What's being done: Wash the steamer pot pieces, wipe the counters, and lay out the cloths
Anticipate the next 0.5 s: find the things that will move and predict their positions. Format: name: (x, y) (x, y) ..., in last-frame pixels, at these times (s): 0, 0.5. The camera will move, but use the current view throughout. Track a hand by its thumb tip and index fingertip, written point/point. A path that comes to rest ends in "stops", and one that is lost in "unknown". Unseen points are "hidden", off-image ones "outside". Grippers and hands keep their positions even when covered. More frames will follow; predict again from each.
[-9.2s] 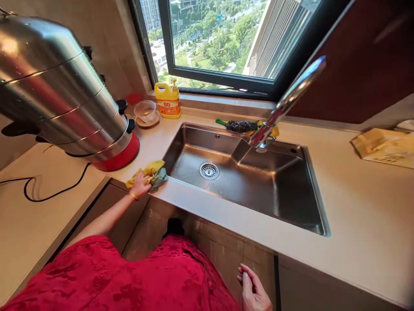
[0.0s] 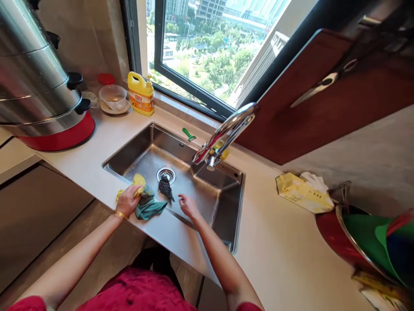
dark steel wool scourer: (166, 187) (177, 181)
right hand: (180, 200)/(178, 195) (184, 190)/(181, 181)

